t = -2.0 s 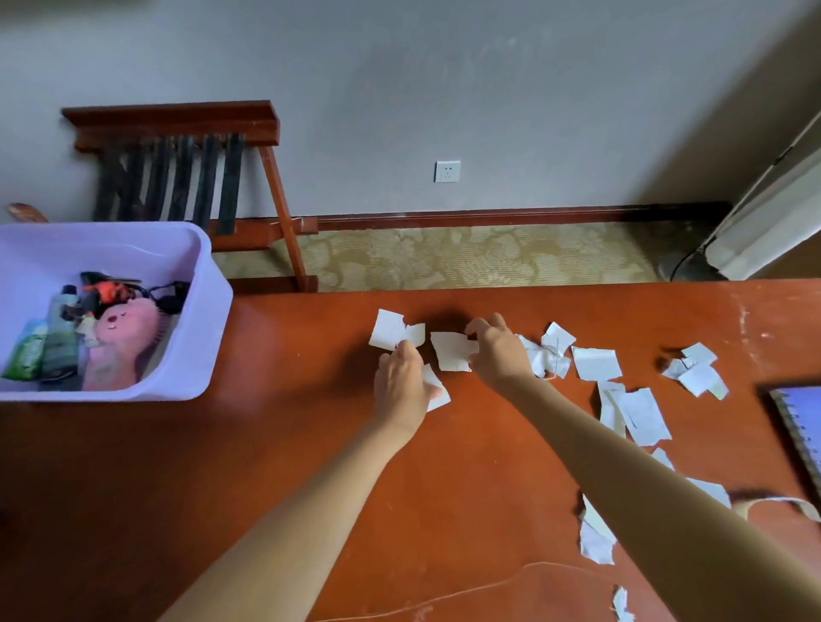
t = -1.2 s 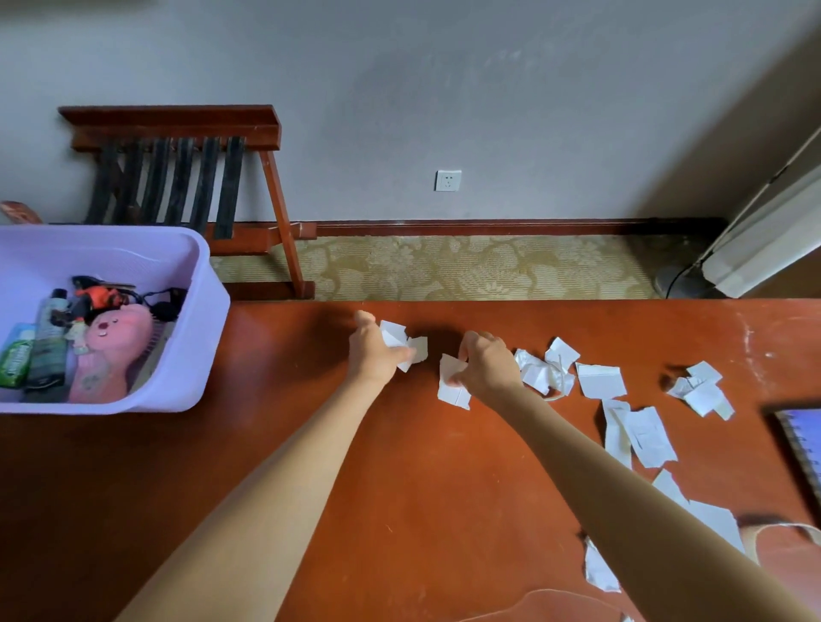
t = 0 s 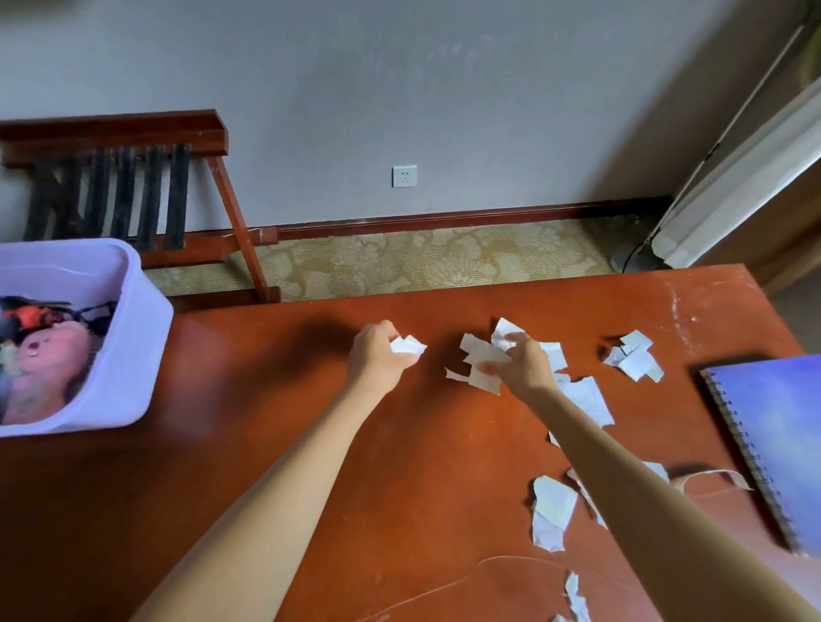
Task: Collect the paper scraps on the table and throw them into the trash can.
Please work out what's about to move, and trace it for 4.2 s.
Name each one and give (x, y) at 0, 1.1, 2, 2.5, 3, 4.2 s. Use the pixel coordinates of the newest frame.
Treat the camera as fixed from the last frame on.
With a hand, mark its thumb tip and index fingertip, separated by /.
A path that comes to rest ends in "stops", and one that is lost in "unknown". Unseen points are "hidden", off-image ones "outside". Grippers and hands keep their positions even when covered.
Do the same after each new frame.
bunch of square white paper scraps: (407, 346) (466, 374) (497, 365) (352, 452) outside outside
bunch of paper scraps with straight strip: (481, 363) (507, 397) (538, 396) (441, 457) outside outside
left hand: (411, 353)/(397, 342) (469, 389)/(458, 360) (493, 375)/(488, 349) (358, 458)/(343, 465) outside outside
right hand: (476, 363)/(501, 335) (509, 402)/(524, 353) (543, 390)/(555, 372) (449, 454)/(460, 425) outside outside

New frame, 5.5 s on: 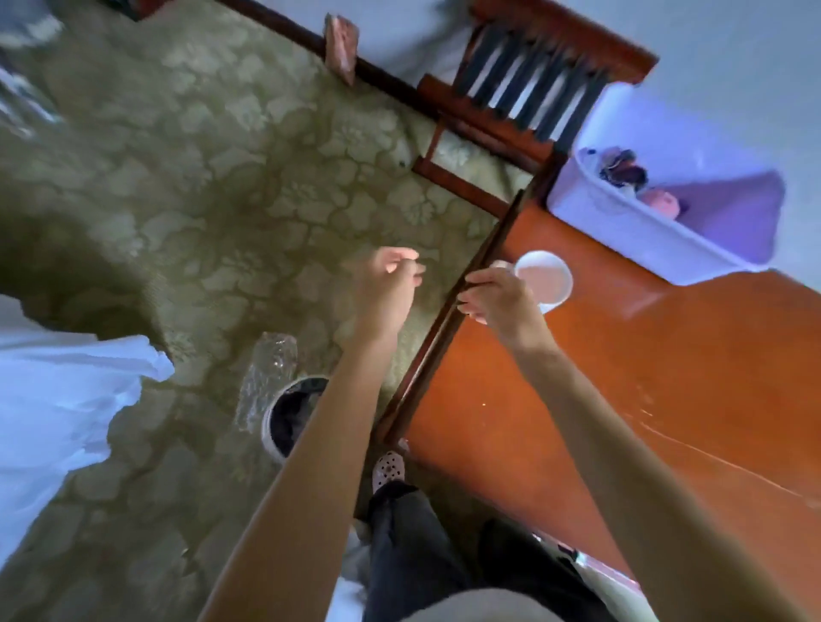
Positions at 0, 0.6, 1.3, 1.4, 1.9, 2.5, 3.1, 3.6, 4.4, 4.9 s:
left hand: (407, 265)/(419, 255) (790, 439)/(820, 448) outside outside outside outside outside outside outside outside
right hand: (465, 298)/(464, 284) outside outside outside outside outside outside outside outside outside

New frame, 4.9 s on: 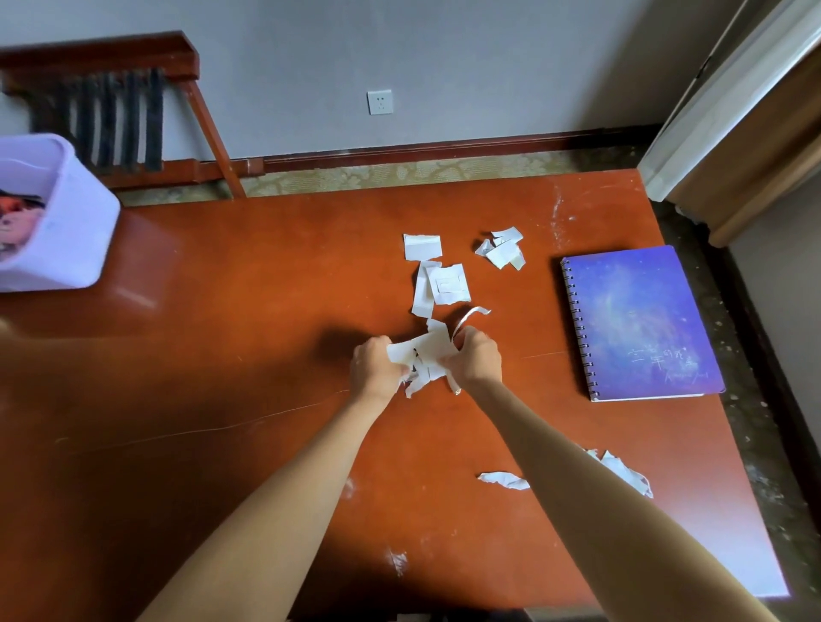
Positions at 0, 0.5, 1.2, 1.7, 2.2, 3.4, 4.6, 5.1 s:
bunch of folded white paper scraps: (402, 355) (403, 367) (423, 355) (424, 359) (129, 374) outside hidden hidden
bunch of paper scraps with curled strip: (443, 351) (469, 351) (490, 351) (490, 356) (257, 365) outside hidden hidden
left hand: (401, 364)/(389, 359) (410, 372)/(396, 343) (415, 356)/(402, 361) (414, 363)/(407, 371) (179, 367)/(166, 377) outside outside outside
right hand: (447, 355)/(451, 349) (469, 361)/(482, 354) (496, 358)/(502, 351) (502, 364)/(503, 360) (275, 370)/(274, 370) outside outside outside

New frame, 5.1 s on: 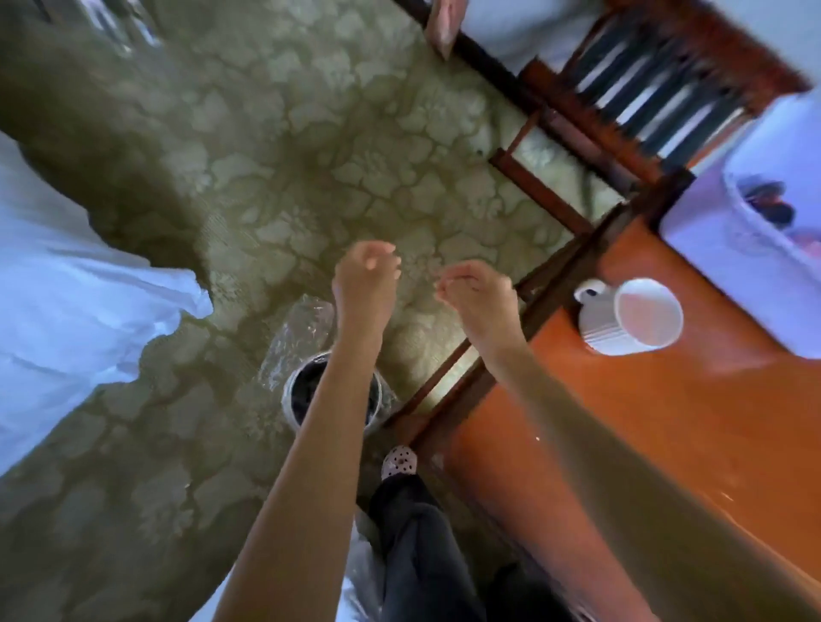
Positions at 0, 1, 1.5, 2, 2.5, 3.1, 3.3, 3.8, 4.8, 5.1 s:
left hand: (386, 257)/(397, 245) outside outside outside outside outside outside outside outside outside
right hand: (451, 286)/(434, 281) outside outside outside outside outside outside outside outside outside

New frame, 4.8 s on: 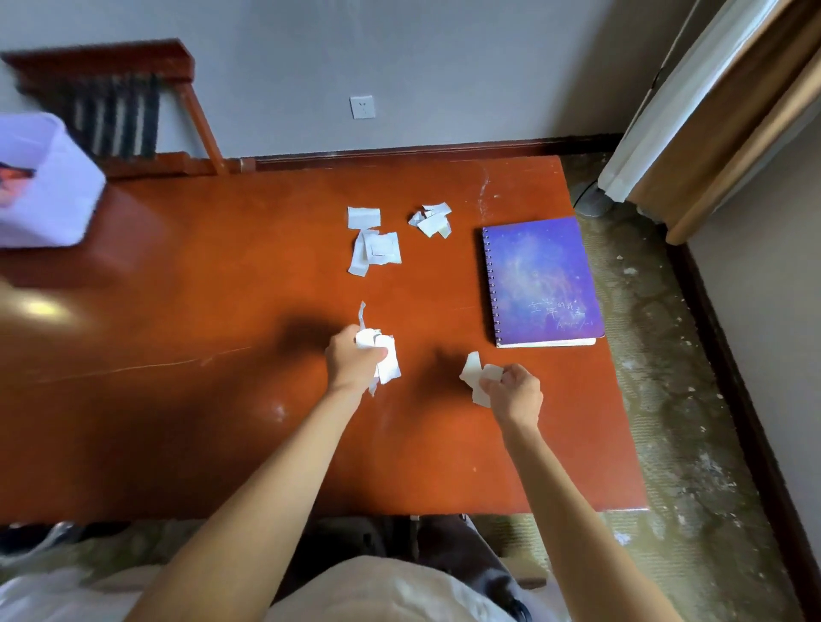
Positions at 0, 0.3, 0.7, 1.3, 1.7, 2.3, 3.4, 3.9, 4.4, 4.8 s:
bunch of paper scraps with twisted strip: (378, 355) (260, 341) (56, 342) outside outside outside hidden hidden hidden hidden
bunch of flat white paper scraps: (480, 378) (360, 350) (144, 340) outside outside outside hidden hidden hidden hidden
left hand: (380, 351)/(371, 337) (266, 337)/(260, 326) (74, 332)/(71, 323) outside outside outside outside outside outside outside
right hand: (489, 380)/(491, 378) (374, 353)/(369, 351) (169, 346)/(155, 344) (23, 360)/(5, 361) outside outside outside outside outside (36, 242)/outside

